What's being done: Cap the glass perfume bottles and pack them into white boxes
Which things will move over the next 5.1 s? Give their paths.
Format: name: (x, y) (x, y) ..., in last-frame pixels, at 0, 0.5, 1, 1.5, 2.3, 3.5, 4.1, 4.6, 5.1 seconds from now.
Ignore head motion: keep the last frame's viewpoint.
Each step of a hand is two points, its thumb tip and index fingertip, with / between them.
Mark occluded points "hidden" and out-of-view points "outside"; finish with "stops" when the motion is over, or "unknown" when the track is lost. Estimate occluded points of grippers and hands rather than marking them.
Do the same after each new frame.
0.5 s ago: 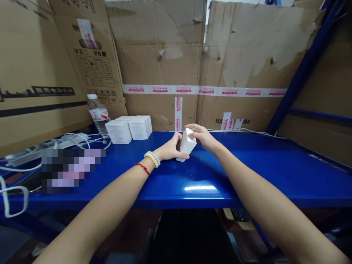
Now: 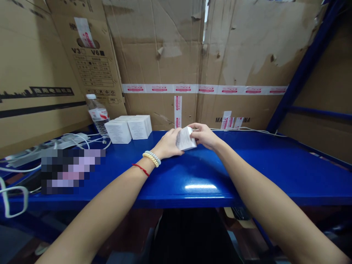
white outer perfume carton: (186, 139) (180, 138) (178, 141) (184, 136) (181, 136) (179, 132) (178, 135) (165, 137) (162, 140)
white inner box with hinged lid: hidden hidden hidden hidden hidden hidden (193, 143) (201, 144) (197, 149)
left hand: (184, 153)/(185, 131) (184, 149)/(174, 128) (182, 149)/(178, 123) (186, 149)/(181, 126) (180, 151)/(183, 135) (177, 143)/(172, 121) (177, 144)/(170, 126) (164, 143)/(156, 133) (184, 146)/(186, 141)
right hand: (191, 138)/(186, 130) (192, 138)/(183, 127) (185, 129)/(183, 132) (186, 132)/(188, 134) (188, 138)/(188, 137) (189, 129)/(184, 131) (191, 134)/(190, 132) (204, 142)/(202, 139) (204, 130)/(205, 133)

